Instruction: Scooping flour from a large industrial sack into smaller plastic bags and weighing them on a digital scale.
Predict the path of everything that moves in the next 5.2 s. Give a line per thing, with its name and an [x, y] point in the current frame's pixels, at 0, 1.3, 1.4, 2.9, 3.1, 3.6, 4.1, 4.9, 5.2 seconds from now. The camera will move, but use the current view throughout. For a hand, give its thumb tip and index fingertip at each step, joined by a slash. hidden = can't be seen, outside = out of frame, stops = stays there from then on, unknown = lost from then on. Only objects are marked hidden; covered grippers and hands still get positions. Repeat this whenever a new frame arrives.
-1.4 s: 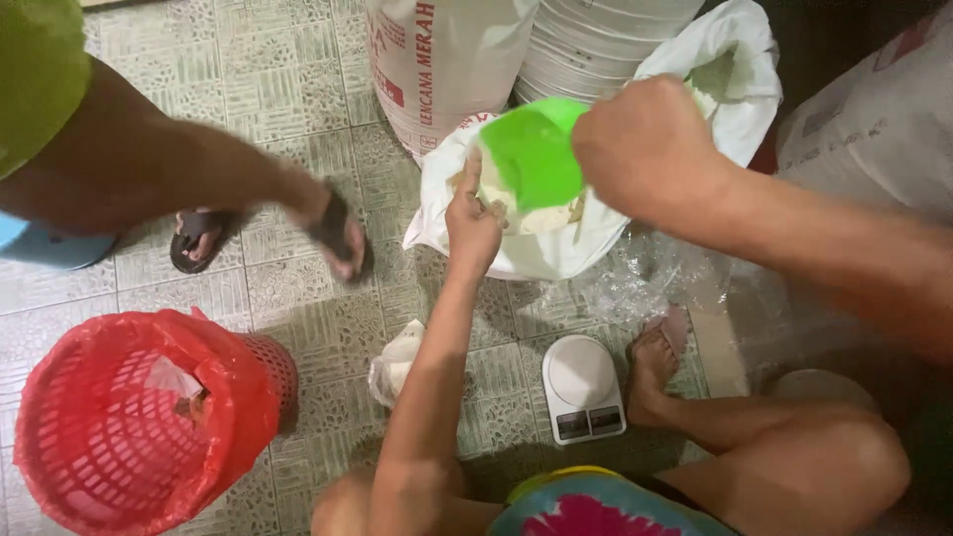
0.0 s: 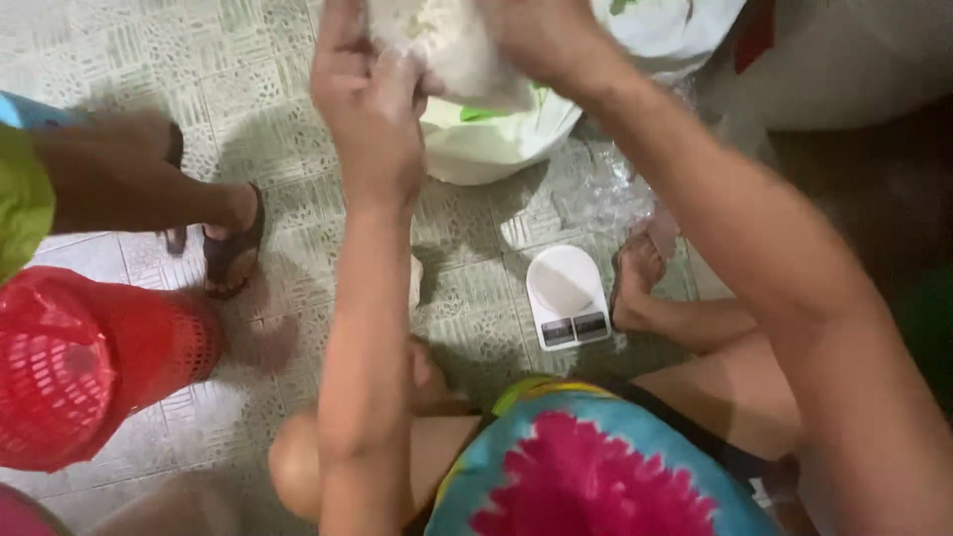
small clear bag of flour: [444, 42] [465, 253] [466, 248] [476, 211] [476, 211] [476, 211] [462, 236] [472, 245] [528, 234]
left hand: [409, 61]/outside [457, 267]/[447, 258] [446, 263]/[446, 255] [477, 254]/[487, 236] [473, 266]/[484, 242] [476, 268]/[478, 242] [440, 254]/[442, 249] [458, 269]/[448, 230] [508, 245]/[505, 201]
right hand: outside/[513, 20] [489, 260]/[506, 253] [498, 261]/[508, 256] [614, 241]/[611, 233] [644, 223]/[640, 214] [633, 239]/[629, 226] [612, 250]/[606, 233] [509, 237]/[502, 224] [566, 234]/[568, 210]

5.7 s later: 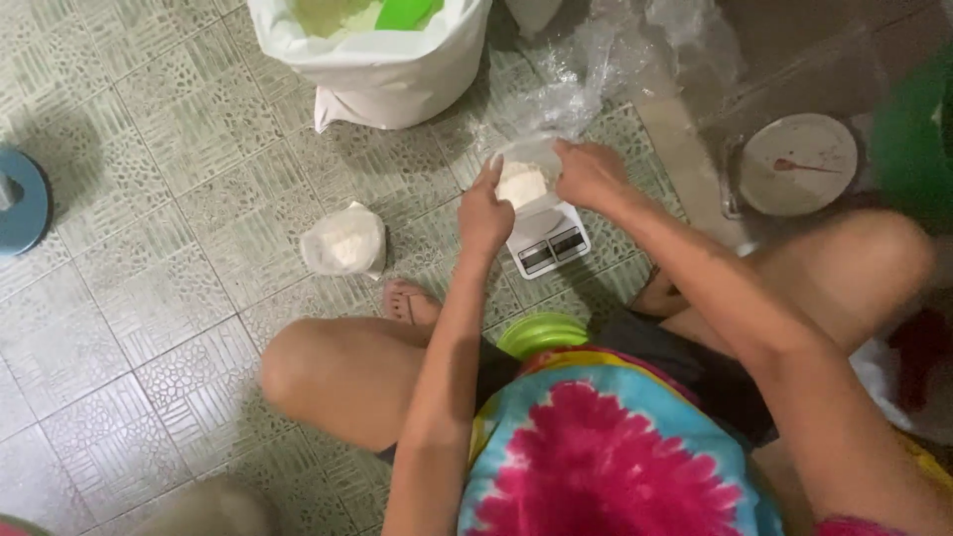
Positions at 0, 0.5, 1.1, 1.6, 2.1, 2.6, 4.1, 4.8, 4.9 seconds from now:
green plastic scoop: [407, 13] [407, 13] [407, 13] [407, 13] [407, 13] [407, 13] outside [591, 139] [609, 169]
small clear bag of flour: [524, 179] [542, 186] [539, 193] [540, 183] [532, 198] stops
left hand: [496, 209]/[498, 156] [509, 215]/[515, 165] [509, 219]/[510, 169] [508, 173]/[498, 136] [471, 138]/[435, 104] [468, 37]/outside [383, 122]/[383, 122] [509, 200]/[511, 190] [508, 198]/[513, 185]
right hand: [564, 176]/[560, 148] [581, 185]/[572, 156] [577, 185]/[566, 162] [568, 168]/[555, 151] [573, 138]/[563, 126] outside [444, 17]/[457, 14] [672, 185]/[672, 176] [685, 211]/[682, 192]

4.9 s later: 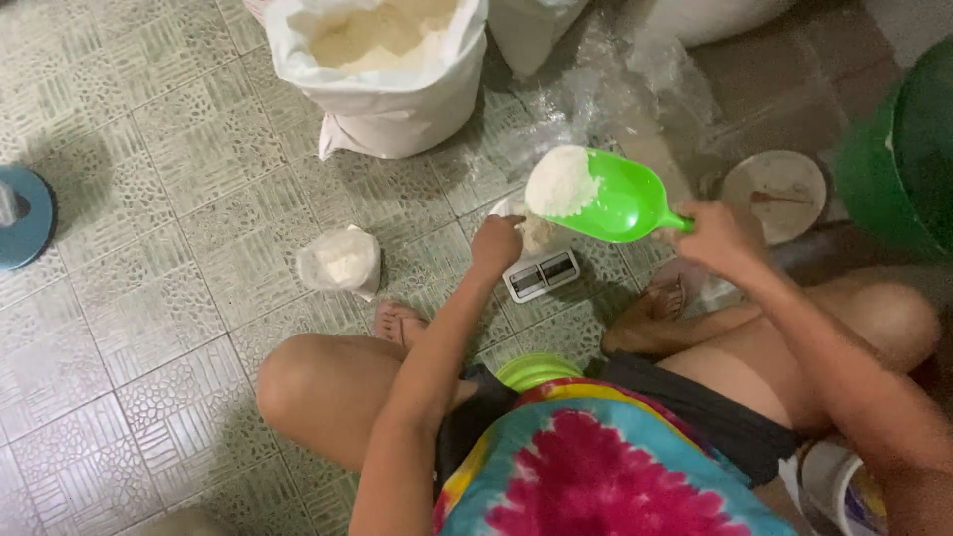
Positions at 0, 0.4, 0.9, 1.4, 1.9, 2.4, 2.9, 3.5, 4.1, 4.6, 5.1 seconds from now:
green plastic scoop: [606, 197] [585, 229] [577, 224] [584, 217] [587, 210] [605, 194] [611, 205] [598, 228] [499, 229] [477, 216] [507, 44]
small clear bag of flour: [535, 231] [529, 210] [526, 211] [523, 207] [527, 219] [531, 232] [552, 246] [558, 262] [462, 259] [435, 249] [400, 204]
white digital kitchen scale: [539, 266] [539, 266] [539, 266] [539, 266] [539, 266] [539, 266] [547, 272] [547, 284] [476, 282] [457, 275] [445, 250]
left hand: [514, 229]/[519, 219] [512, 237]/[516, 200] [519, 241]/[525, 199] [518, 233]/[527, 191] [512, 222]/[511, 183] [478, 261]/[462, 251] [510, 286]/[497, 281] [507, 271]/[511, 284] [409, 272]/[421, 276] [408, 275]/[415, 280] [372, 225]/[358, 224]
right hand: [675, 239]/[673, 225] [643, 255]/[649, 248] [635, 249]/[643, 249] [644, 242]/[659, 249] [653, 228]/[662, 238] [688, 243]/[683, 233] [608, 257]/[613, 253] [583, 262]/[585, 257] [507, 259]/[507, 253] [497, 236]/[502, 225] [570, 79]/[597, 70]

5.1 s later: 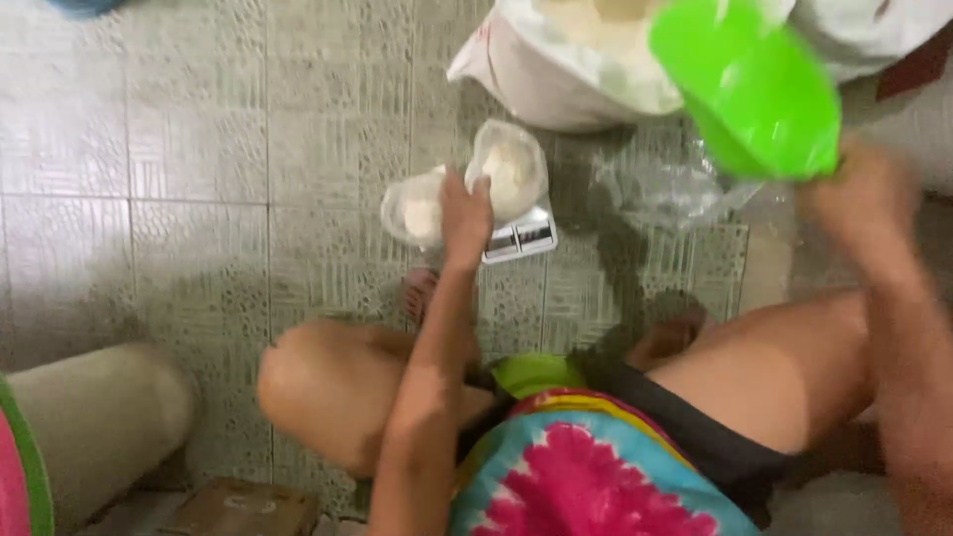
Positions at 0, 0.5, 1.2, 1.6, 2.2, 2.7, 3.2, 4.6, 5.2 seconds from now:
green plastic scoop: [749, 89] [638, 11] [639, 14] [659, 17] [684, 33] [586, 179] [559, 175] [574, 170] [576, 169]
small clear bag of flour: [414, 208] [414, 208] [428, 196] [409, 227] stops
left hand: [480, 187]/[461, 173] [413, 195]/[405, 161] [367, 209]/[373, 224] [431, 183]/[419, 162] [479, 186]/[483, 164] [488, 187]/[492, 157] [501, 196]/[508, 154] [490, 169]/[477, 145] [488, 170]/[475, 154]
right hand: [784, 166]/[813, 168] [718, 52]/[730, 51] [698, 49]/[710, 56] [724, 68]/[734, 70] [727, 126]/[736, 109] [651, 227]/[657, 207] [624, 203]/[634, 207] [645, 206]/[654, 211] [642, 207]/[653, 210]

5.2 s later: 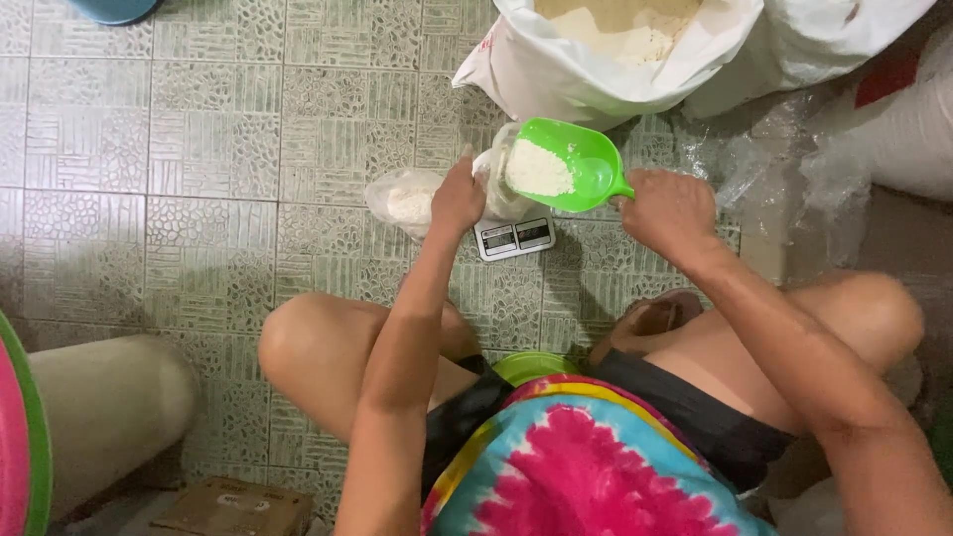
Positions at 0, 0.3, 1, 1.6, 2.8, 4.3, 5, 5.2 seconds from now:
green plastic scoop: [566, 165] [566, 164] [573, 159] [567, 163] [566, 162] outside [549, 172] [531, 172]
left hand: [481, 169]/[468, 154] [479, 170]/[465, 151] [477, 173]/[471, 166] [479, 182]/[470, 169] [479, 182]/[473, 171] [468, 172]/[457, 157] [485, 188]/[484, 188] [486, 186]/[483, 188]
right hand: [631, 201]/[641, 206] [631, 201]/[641, 203] [628, 193]/[647, 196] [627, 199]/[644, 198] [628, 189]/[642, 192] [713, 23]/[717, 20] [610, 200]/[614, 202] [584, 203]/[588, 202]

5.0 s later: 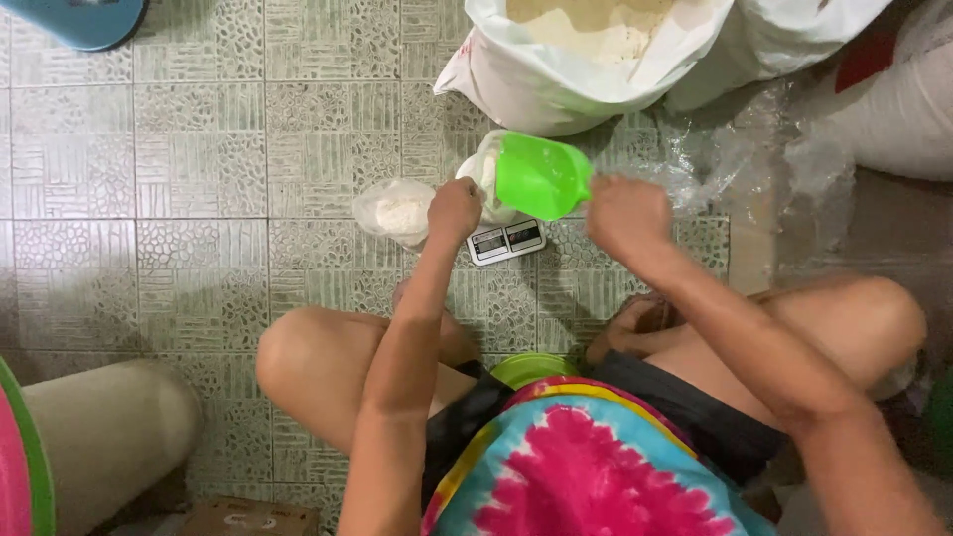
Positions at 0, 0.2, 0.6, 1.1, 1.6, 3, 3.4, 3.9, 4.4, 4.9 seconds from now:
green plastic scoop: [539, 177] [521, 178] [546, 179] [532, 178] [559, 171] [557, 164] [556, 167] [460, 190] [457, 177] [546, 172]
small clear bag of flour: [487, 176] [478, 172] [486, 184] [480, 177] [491, 175] [488, 178] [487, 179] [510, 156] [510, 156] [485, 177]
left hand: [477, 195]/[476, 195] [477, 194]/[475, 195] [477, 192]/[474, 193] [474, 193]/[473, 192] [467, 183]/[461, 186] [463, 183]/[456, 185] [461, 186]/[455, 186] [489, 260]/[481, 251] [492, 256]/[486, 257] [466, 212]/[462, 198]
right hand: [601, 202]/[606, 204] [576, 206]/[580, 204] [600, 205]/[601, 197] [586, 205]/[588, 197] [617, 207]/[628, 192] [620, 214]/[625, 196] [620, 214]/[626, 196] [530, 204]/[524, 192] [527, 192]/[520, 188] [601, 195]/[611, 191]

